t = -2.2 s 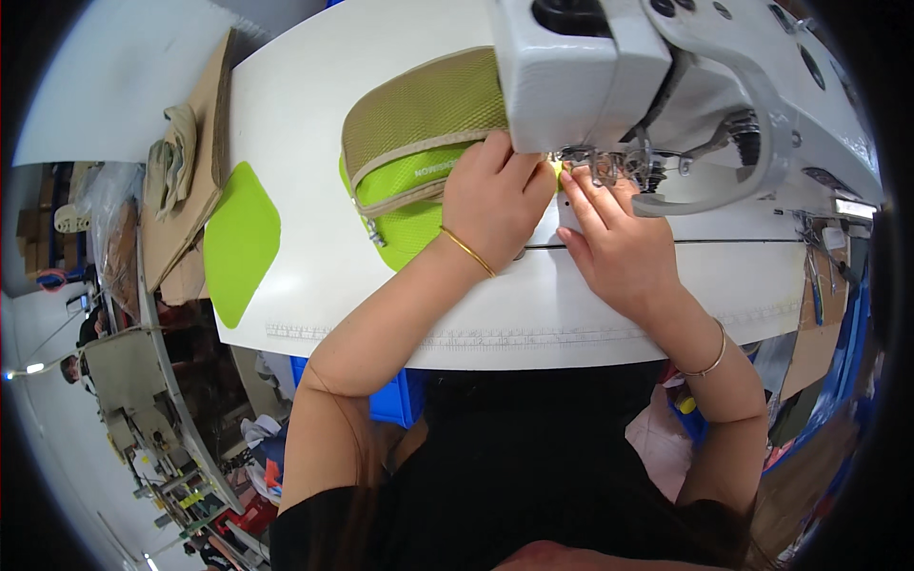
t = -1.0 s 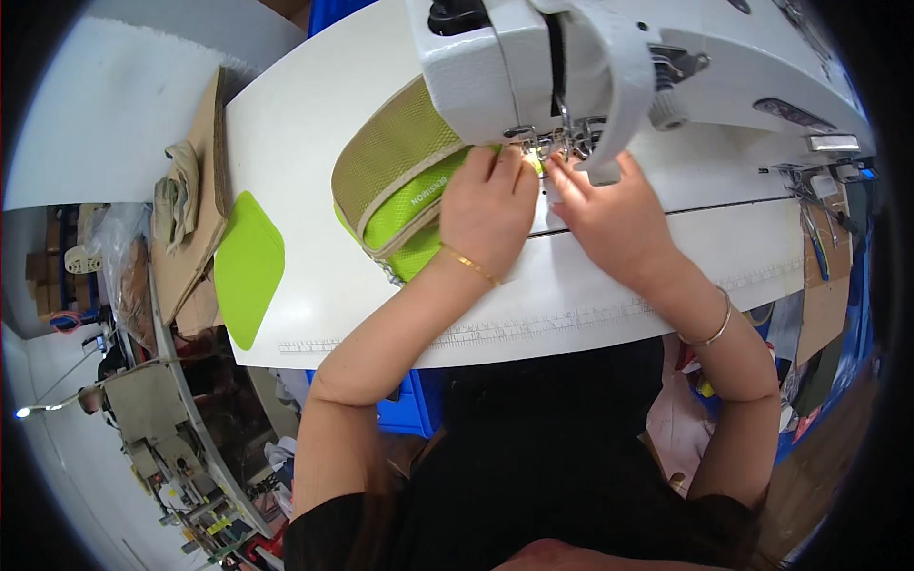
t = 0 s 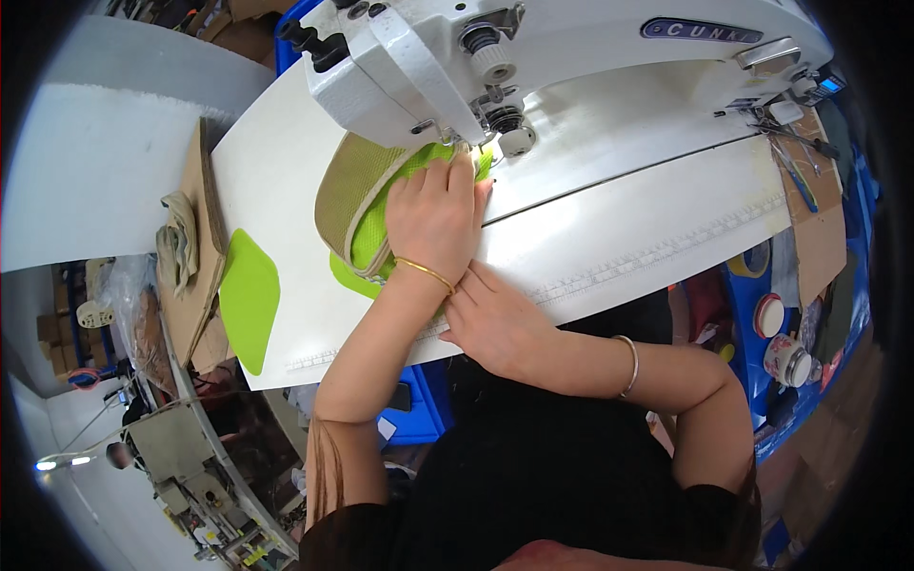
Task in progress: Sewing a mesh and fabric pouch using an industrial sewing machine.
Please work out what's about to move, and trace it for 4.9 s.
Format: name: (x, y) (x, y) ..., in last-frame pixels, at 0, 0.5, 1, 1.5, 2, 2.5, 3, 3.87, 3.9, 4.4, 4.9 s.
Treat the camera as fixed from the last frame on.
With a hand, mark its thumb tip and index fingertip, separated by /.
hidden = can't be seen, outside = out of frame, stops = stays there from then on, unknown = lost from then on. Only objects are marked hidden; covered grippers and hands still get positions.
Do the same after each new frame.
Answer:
green and khaki mesh pouch: (400, 207) (393, 218) (396, 212) (399, 210) (397, 210) (394, 206) (410, 221) (421, 231) (422, 230) (422, 216) (426, 206)
left hand: (477, 184)/(465, 168) (453, 174)/(457, 162) (483, 196)/(477, 177) (493, 202)/(483, 176) (492, 199)/(483, 175) (477, 201)/(465, 167) (446, 252)/(451, 221) (490, 251)/(486, 230) (490, 250)/(487, 228) (510, 247)/(496, 225) (489, 255)/(491, 214)
right hand: (446, 337)/(450, 286) (461, 341)/(456, 286) (515, 204)/(503, 178) (519, 199)/(512, 181) (520, 193)/(509, 174) (509, 277)/(501, 247) (502, 320)/(497, 276) (520, 320)/(521, 280) (521, 320)/(522, 281) (533, 307)/(531, 271) (534, 270)/(524, 235)

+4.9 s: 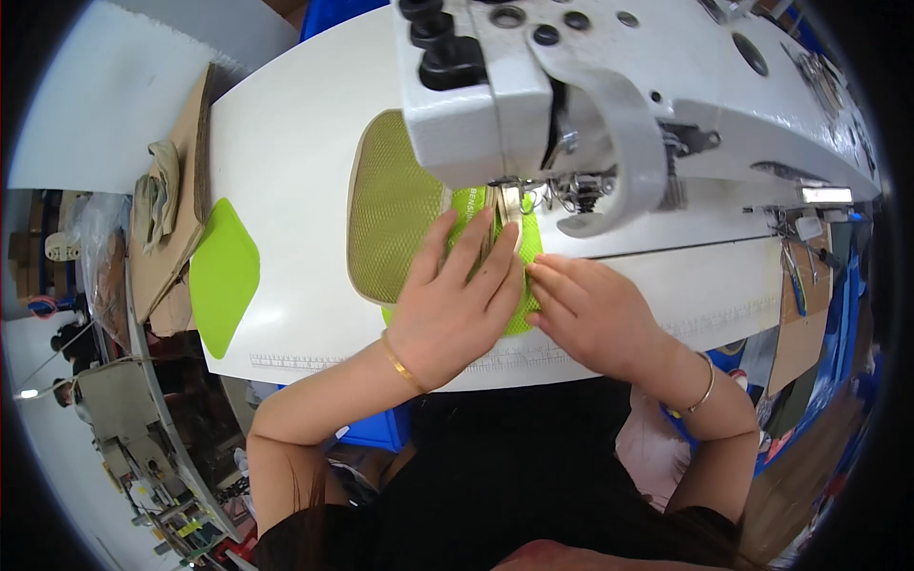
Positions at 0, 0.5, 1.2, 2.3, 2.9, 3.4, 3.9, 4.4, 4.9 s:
green and khaki mesh pouch: (443, 228) (443, 241) (443, 247) (455, 258) (452, 243) (450, 233) (448, 217) (451, 236) (444, 224)
left hand: (497, 297)/(511, 256) (444, 271)/(434, 262) (440, 303)/(448, 283) (511, 305)/(507, 298) (511, 313)/(517, 294) (518, 324)/(519, 297) (513, 314)/(517, 281) (503, 286)/(512, 262) (492, 247)/(490, 239)
right hand: (537, 320)/(536, 283) (532, 277)/(517, 238) (525, 277)/(517, 245) (544, 333)/(540, 302) (563, 238)/(561, 222) (545, 295)/(538, 268) (556, 298)/(550, 269) (546, 298)/(540, 267) (545, 202)/(561, 204)

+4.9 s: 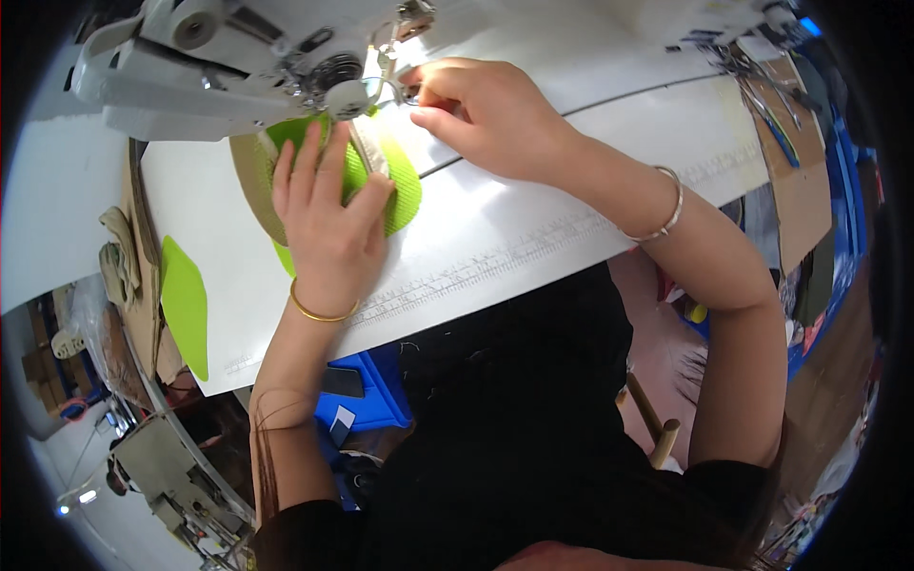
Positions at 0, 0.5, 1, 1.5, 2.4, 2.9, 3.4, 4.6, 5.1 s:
green and khaki mesh pouch: (321, 178) (325, 166) (316, 224) (345, 248) (341, 254) (340, 257) (345, 257) (344, 257) (344, 266)
blue-handled thread snips: (778, 134) (778, 134) (778, 134) (778, 134) (592, 173) (423, 227) (419, 216) (405, 222) (446, 239)
left hand: (381, 184)/(373, 176) (385, 174)/(379, 169) (387, 275)/(381, 270) (415, 322)/(412, 308) (410, 275)/(390, 256) (401, 253)/(386, 250) (386, 236)/(378, 239) (391, 236)/(381, 241) (394, 254)/(384, 259)
right hand: (420, 119)/(442, 115) (384, 100)/(402, 105) (434, 123)/(445, 119) (448, 215)/(420, 192) (759, 123)/(756, 105) (418, 233)/(436, 225) (420, 220)/(435, 216) (427, 226)/(446, 219) (422, 259)/(454, 203)

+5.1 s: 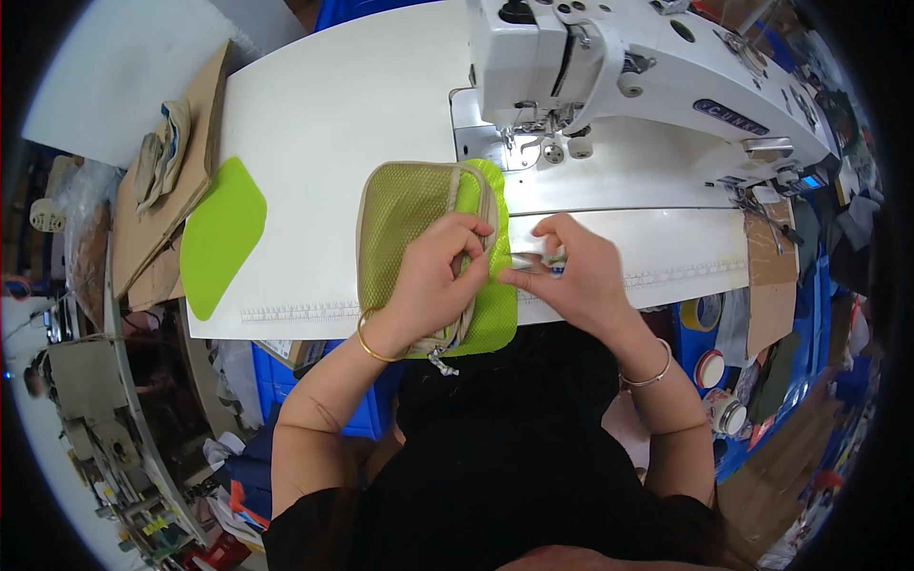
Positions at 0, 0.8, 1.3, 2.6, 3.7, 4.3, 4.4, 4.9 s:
green and khaki mesh pouch: (434, 257) (458, 261) (456, 258) (455, 254) (430, 273) (441, 275) (439, 276) (421, 240)
blue-handled thread snips: (540, 261) (565, 267) (555, 250) (563, 244) (536, 246) (563, 246) (611, 237) (703, 240)
left hand: (483, 262)/(474, 263) (499, 258)/(493, 257) (505, 259)/(498, 256) (498, 247)/(492, 243) (472, 263)/(480, 247) (486, 259)/(492, 241) (488, 264)/(493, 244) (479, 229)/(486, 216)
right hand: (507, 273)/(539, 240) (536, 265)/(550, 258) (536, 264)/(562, 259) (543, 256)/(565, 232) (497, 248)/(493, 252) (529, 248)/(531, 246) (579, 232)/(590, 218) (744, 227)/(754, 216)

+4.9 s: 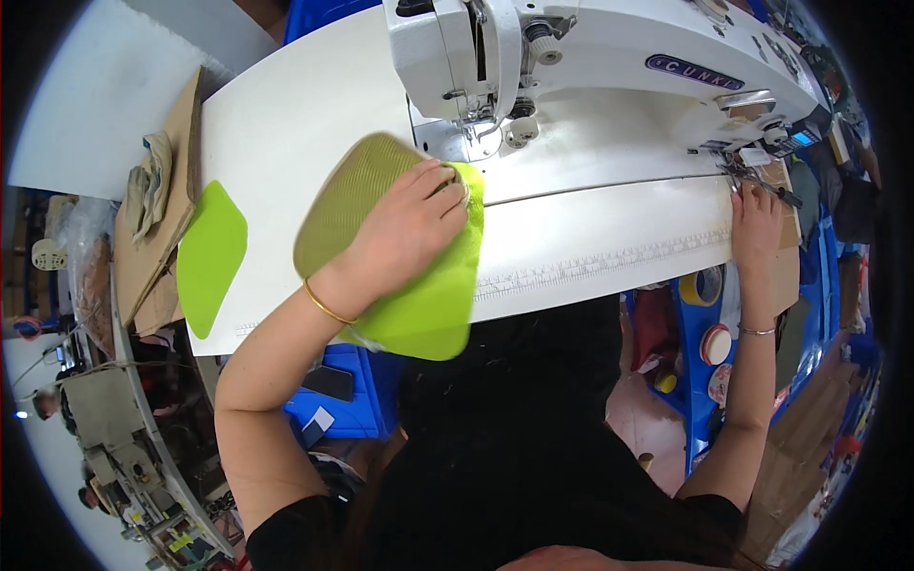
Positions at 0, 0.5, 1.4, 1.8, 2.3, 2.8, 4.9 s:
green and khaki mesh pouch: (391, 243) (383, 228) (388, 222) (390, 207) (387, 195) stops
blue-handled thread snips: (685, 214) (748, 213) stops
left hand: (448, 225)/(454, 211) (440, 222)/(460, 183) (454, 224)/(463, 184) (456, 195)/(467, 163) (459, 203)/(458, 182) (449, 185)/(453, 166) (469, 195)/(473, 170)
right hand: (736, 195)/(746, 182) (492, 222)/(477, 186) (495, 222)/(481, 184) (497, 193)/(509, 174) (504, 185)/(519, 164) (499, 211)/(487, 183) (511, 196)/(499, 157)

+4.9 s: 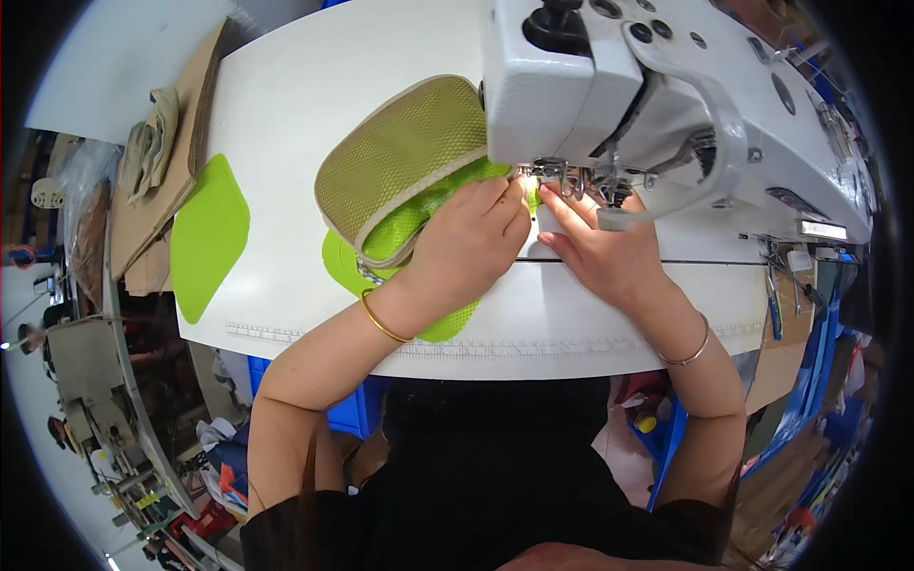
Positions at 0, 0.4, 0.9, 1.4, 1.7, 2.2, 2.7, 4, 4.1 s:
left hand: (509, 233)/(521, 207) (463, 251)/(479, 210) (486, 216)/(497, 198) (490, 245)/(504, 220) (495, 242)/(504, 218) (498, 253)/(511, 219) (504, 243)/(507, 222) (502, 244)/(520, 217) (503, 246)/(518, 218)
right hand: (552, 239)/(550, 194) (545, 238)/(550, 197) (471, 338)/(477, 289) (489, 349)/(491, 306) (539, 242)/(542, 210) (543, 229)/(530, 196) (543, 224)/(530, 208) (554, 233)/(541, 212) (554, 234)/(540, 212)

